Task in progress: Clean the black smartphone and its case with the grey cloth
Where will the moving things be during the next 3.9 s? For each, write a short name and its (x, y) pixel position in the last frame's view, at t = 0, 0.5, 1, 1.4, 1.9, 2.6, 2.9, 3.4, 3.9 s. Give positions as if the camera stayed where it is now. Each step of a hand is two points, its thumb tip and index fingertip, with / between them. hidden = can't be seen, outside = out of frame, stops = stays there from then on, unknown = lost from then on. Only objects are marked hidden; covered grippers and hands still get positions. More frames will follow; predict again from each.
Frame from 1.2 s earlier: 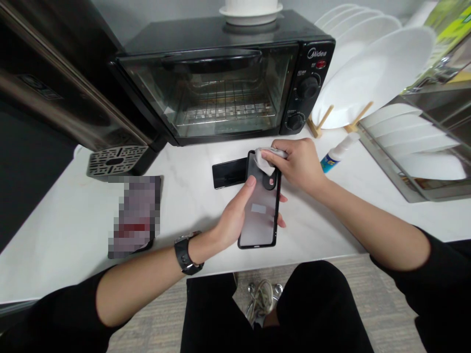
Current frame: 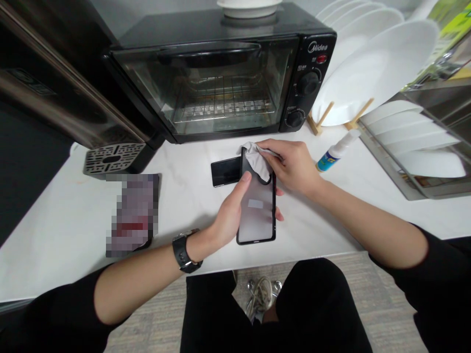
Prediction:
translucent black-edged phone case: (257, 196) (259, 199) (257, 197) (257, 196) (258, 200) (259, 198) (257, 194) (260, 178) (262, 185)
grey cloth: (257, 162) (260, 160) (259, 160) (256, 158) (256, 160) (263, 152) (263, 157) (283, 137) (282, 143)
right hand: (260, 150)/(254, 154) (257, 151)/(267, 161) (257, 150)/(268, 159) (261, 152)/(252, 158) (261, 153)/(247, 154) (258, 148)/(278, 160) (257, 148)/(269, 158) (277, 124)/(278, 149) (277, 131)/(274, 150)

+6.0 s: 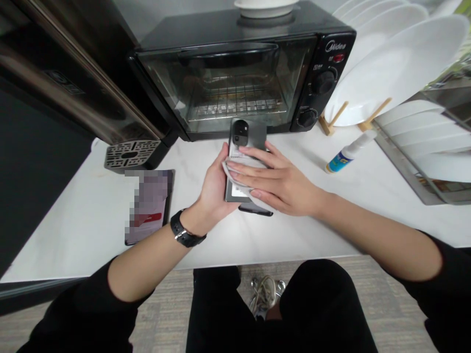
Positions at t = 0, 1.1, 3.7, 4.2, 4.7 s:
black smartphone: (247, 161) (257, 172) hidden (259, 175) (240, 161)
grey cloth: (247, 177) (269, 152) (259, 197) (267, 156) (245, 183)
left hand: (230, 147)/(251, 151) (242, 151)/(263, 158) unknown
right hand: (254, 190)/(229, 173) (272, 154)/(258, 126) (252, 189)/(227, 171) (264, 162)/(257, 128) (252, 196)/(232, 189)

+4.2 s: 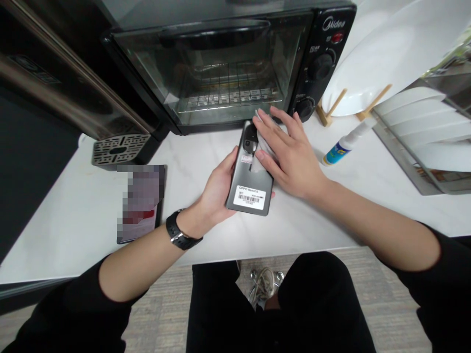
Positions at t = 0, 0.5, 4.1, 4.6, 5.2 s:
black smartphone: (253, 169) (233, 155) (257, 176) (240, 157) (255, 170)
grey cloth: (261, 148) (239, 177) (260, 143) (256, 144) (244, 167)
left hand: (238, 148)/(260, 153) (219, 142)/(240, 138) (245, 152)/(266, 153) (222, 141)/(242, 137) (239, 153)/(258, 153)
right hand: (257, 154)/(250, 118) (245, 190)/(224, 183) (255, 166)/(239, 125) (254, 167)/(236, 155) (252, 183)/(227, 170)

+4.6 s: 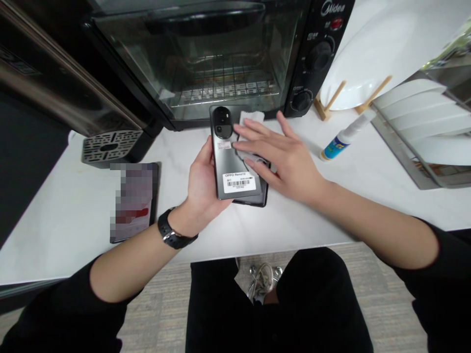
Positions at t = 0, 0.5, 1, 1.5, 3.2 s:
black smartphone: (235, 153) (251, 166) (244, 159) (230, 154) (236, 163)
grey cloth: (251, 139) (239, 163) (253, 134) (229, 178) (232, 181)
left hand: (216, 136)/(237, 132) (234, 149)/(254, 148) (226, 140)/(245, 131) (217, 138)/(242, 140) (224, 143)/(244, 143)
right hand: (250, 163)/(231, 151) (248, 180)/(221, 167) (248, 158)/(233, 128) (237, 215)/(208, 181) (238, 217)/(213, 178)

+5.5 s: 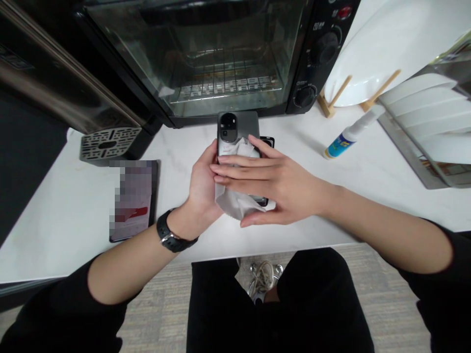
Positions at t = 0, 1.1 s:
right hand: (239, 224)/(210, 185) (243, 189)/(229, 183)

